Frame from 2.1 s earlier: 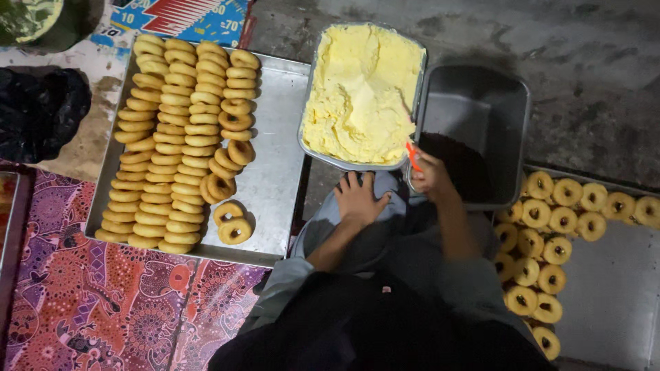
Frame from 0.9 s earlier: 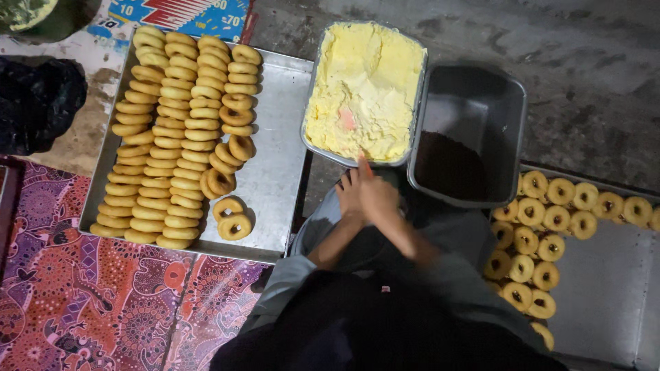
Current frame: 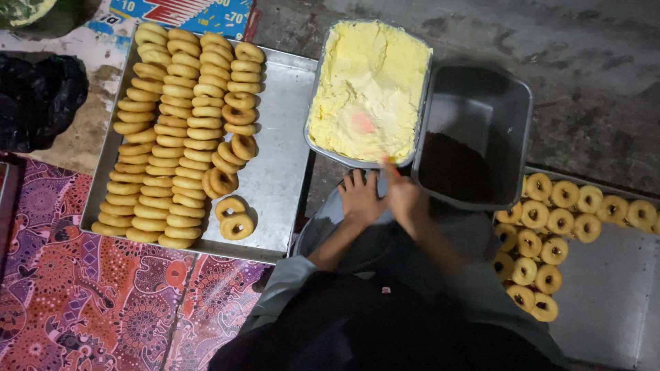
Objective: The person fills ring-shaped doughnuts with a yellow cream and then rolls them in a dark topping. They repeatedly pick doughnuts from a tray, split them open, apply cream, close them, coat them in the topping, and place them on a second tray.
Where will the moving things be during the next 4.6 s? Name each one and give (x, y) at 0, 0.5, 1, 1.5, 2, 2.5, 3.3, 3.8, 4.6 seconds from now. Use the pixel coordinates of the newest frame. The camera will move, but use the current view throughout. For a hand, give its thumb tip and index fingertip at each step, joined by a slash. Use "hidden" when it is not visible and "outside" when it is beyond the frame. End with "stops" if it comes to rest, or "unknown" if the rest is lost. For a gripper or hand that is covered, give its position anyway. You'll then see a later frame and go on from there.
orange spatula: (379, 149) (354, 147) (342, 130) (325, 107) stops
golden ring doughnut: (231, 154) (231, 154) (231, 154) (231, 154) (254, 155) (359, 190) (375, 139) (374, 143) (352, 171)
golden-brown ring doughnut: (244, 145) (244, 145) (244, 145) (244, 145) (260, 150) (331, 204) (341, 191) (342, 181) (332, 176)
left hand: (387, 194)/(372, 173) (379, 193)/(367, 174) (391, 199)/(374, 176) (323, 171)/(322, 176) (269, 163)/(258, 151) (307, 195)/(335, 190) (320, 189)/(338, 184) (324, 182)/(335, 173) (322, 180)/(332, 168)
right hand: (390, 188)/(389, 159) (361, 181)/(360, 154) (333, 85)/(336, 75) (340, 118)/(351, 85) (372, 176)/(374, 164) (357, 191)/(365, 184) (371, 152)/(368, 141) (368, 156)/(365, 144) (353, 185)/(347, 173)

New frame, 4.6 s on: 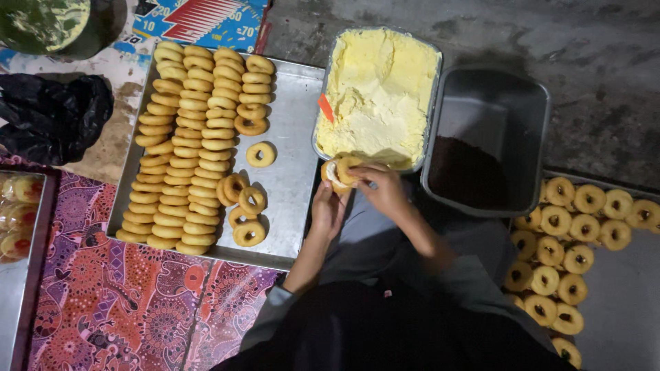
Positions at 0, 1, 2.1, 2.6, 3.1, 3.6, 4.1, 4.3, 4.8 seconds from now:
golden ring doughnut: (351, 170) (388, 179) (497, 168) (488, 187) (626, 284) (614, 272) (608, 267) stops
golden-brown ring doughnut: (334, 176) (374, 186) (455, 175) (487, 197) (625, 291) (615, 279) hidden hidden hidden
browned ring doughnut: (236, 188) (236, 188) (236, 188) (236, 188) (236, 188) (236, 188) (236, 188) (236, 188) (263, 181)
golden ring doughnut: (225, 192) (225, 192) (225, 192) (225, 192) (225, 192) (225, 192) (225, 192) (225, 192) (256, 190)
golden-orange ring doughnut: (252, 200) (252, 200) (252, 200) (252, 200) (252, 200) (252, 200) (252, 200) (248, 197) (271, 198)
left hand: (327, 181)/(336, 168) (361, 188)/(372, 179) (427, 170)/(440, 169) (450, 181)/(457, 181) (405, 187)/(410, 179) (378, 203)/(382, 195) (277, 214)/(266, 204) (248, 195)/(211, 194) (282, 186)/(269, 174)
right hand: (355, 185)/(349, 173) (387, 194)/(387, 182) (480, 180)/(488, 171) (489, 193)/(484, 185) (624, 285)/(623, 283) (627, 277)/(641, 282) (490, 206)/(513, 202) (449, 203)/(468, 194) (390, 219)/(395, 209)

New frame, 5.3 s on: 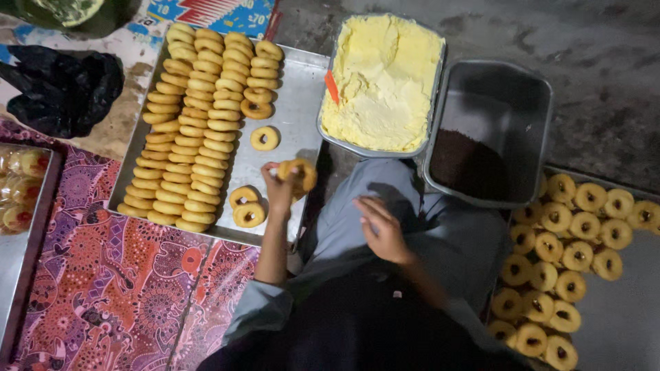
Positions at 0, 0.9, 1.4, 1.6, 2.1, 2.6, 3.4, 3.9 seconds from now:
browned ring doughnut: (300, 175) (372, 116) (367, 132) (368, 138) (354, 150) (368, 153) (407, 158) (396, 171)
golden ring doughnut: (290, 173) (334, 178) (345, 167) (348, 165) (345, 165) (356, 175) (357, 173) (363, 180)
left hand: (295, 170)/(282, 168) (313, 168)/(340, 170) (327, 162)/(344, 158) (331, 163)/(345, 156) (328, 161)/(345, 154) (341, 175)/(353, 163) (341, 183)/(353, 170) (345, 182)/(357, 176)
right hand: (363, 216)/(359, 201) (371, 133)/(367, 124) (370, 150)/(362, 141) (368, 155)/(363, 144) (359, 167)/(355, 156) (365, 173)/(362, 161) (428, 165)/(414, 150) (418, 183)/(410, 161)

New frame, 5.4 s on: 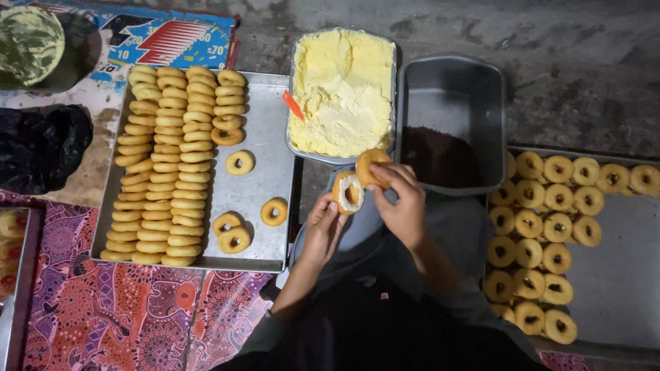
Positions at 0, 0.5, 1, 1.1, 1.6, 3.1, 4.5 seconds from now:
browned ring doughnut: (374, 169) (358, 188) (364, 194) (373, 188) (453, 173) (600, 267) (557, 254)
golden ring doughnut: (348, 193) (343, 193) (342, 193) (342, 194) (416, 177) (581, 272) hidden
left hand: (332, 201)/(341, 194) (332, 201)/(341, 193) (328, 200)/(339, 188) (328, 199)/(341, 189) (411, 178)/(410, 175) (397, 171)/(401, 161) (255, 219)/(245, 219)
right hand: (370, 184)/(372, 165) (366, 209)/(359, 198) (366, 213)/(361, 202) (369, 208)/(366, 198) (448, 175)/(447, 166) (600, 276)/(594, 268) (487, 199)/(497, 193)

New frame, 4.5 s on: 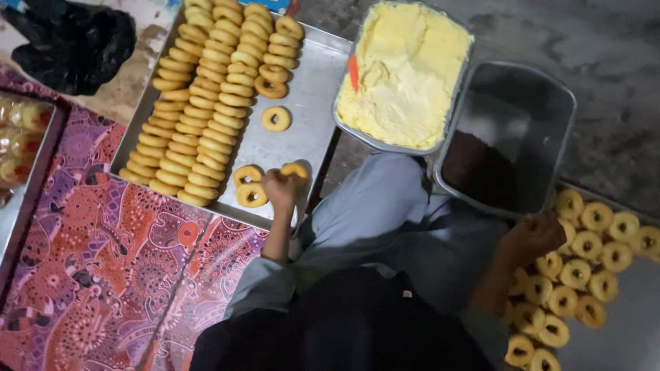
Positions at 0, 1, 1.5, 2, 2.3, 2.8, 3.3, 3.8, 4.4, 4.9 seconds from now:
golden-orange ring doughnut: (294, 173) (428, 192) (379, 137) (396, 110) (359, 139) (370, 135) (368, 143) (379, 140) (374, 159) (396, 121)
pale golden ring doughnut: (252, 195) (381, 199) (355, 188) (354, 158) (353, 154) (356, 149) (357, 151) (362, 157) (362, 152) (360, 161)
left hand: (287, 175)/(277, 173) (369, 205)/(369, 183) (341, 172)/(358, 173) (333, 150)/(353, 149) (339, 147)/(356, 141) (348, 154)/(359, 143) (353, 159)/(363, 151) (353, 161)/(364, 153) (355, 162)/(366, 155) (344, 163)/(357, 153)
right hand: (533, 218)/(545, 216) (423, 192)/(431, 176) (380, 151)/(381, 137) (391, 127)/(388, 116) (365, 157)/(363, 144) (368, 153)/(367, 139) (369, 159)/(366, 145) (378, 157)/(378, 143) (376, 176)/(373, 161) (384, 141)/(383, 129)

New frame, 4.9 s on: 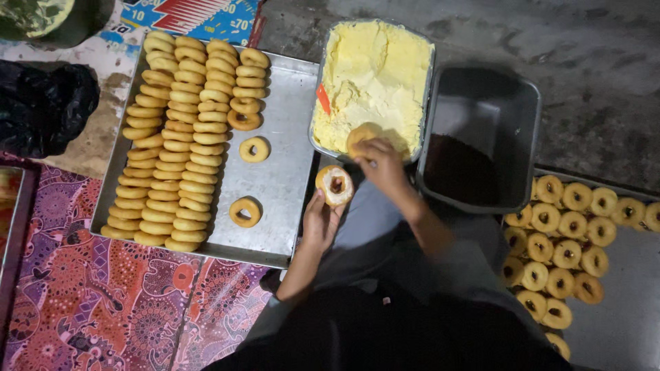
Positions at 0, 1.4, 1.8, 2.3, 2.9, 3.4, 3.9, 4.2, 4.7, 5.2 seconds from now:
golden-orange ring doughnut: (364, 142) (379, 175) (374, 186) (384, 177) (432, 174) (478, 187) (468, 167) (463, 177) (612, 337) (587, 338)
pale golden ring doughnut: (335, 184) (355, 190) (353, 191) (357, 196) (390, 207) (450, 177) (438, 175) (455, 182) (600, 338) (579, 342)
left hand: (320, 188)/(332, 176) (343, 195)/(355, 183) (346, 198)/(357, 185) (344, 200)/(355, 186) (378, 205)/(389, 202) (448, 177)/(449, 168) (435, 170)/(448, 169) (448, 175)/(457, 176) (392, 178)/(396, 173) (367, 181)/(373, 175)
right hand: (357, 163)/(354, 151) (367, 193)/(370, 175) (371, 198)/(371, 181) (370, 199)/(374, 180) (430, 185)/(435, 176) (495, 189)/(489, 182) (463, 184)/(472, 170) (485, 184)/(491, 175) (619, 345)/(617, 334) (594, 337)/(590, 331)

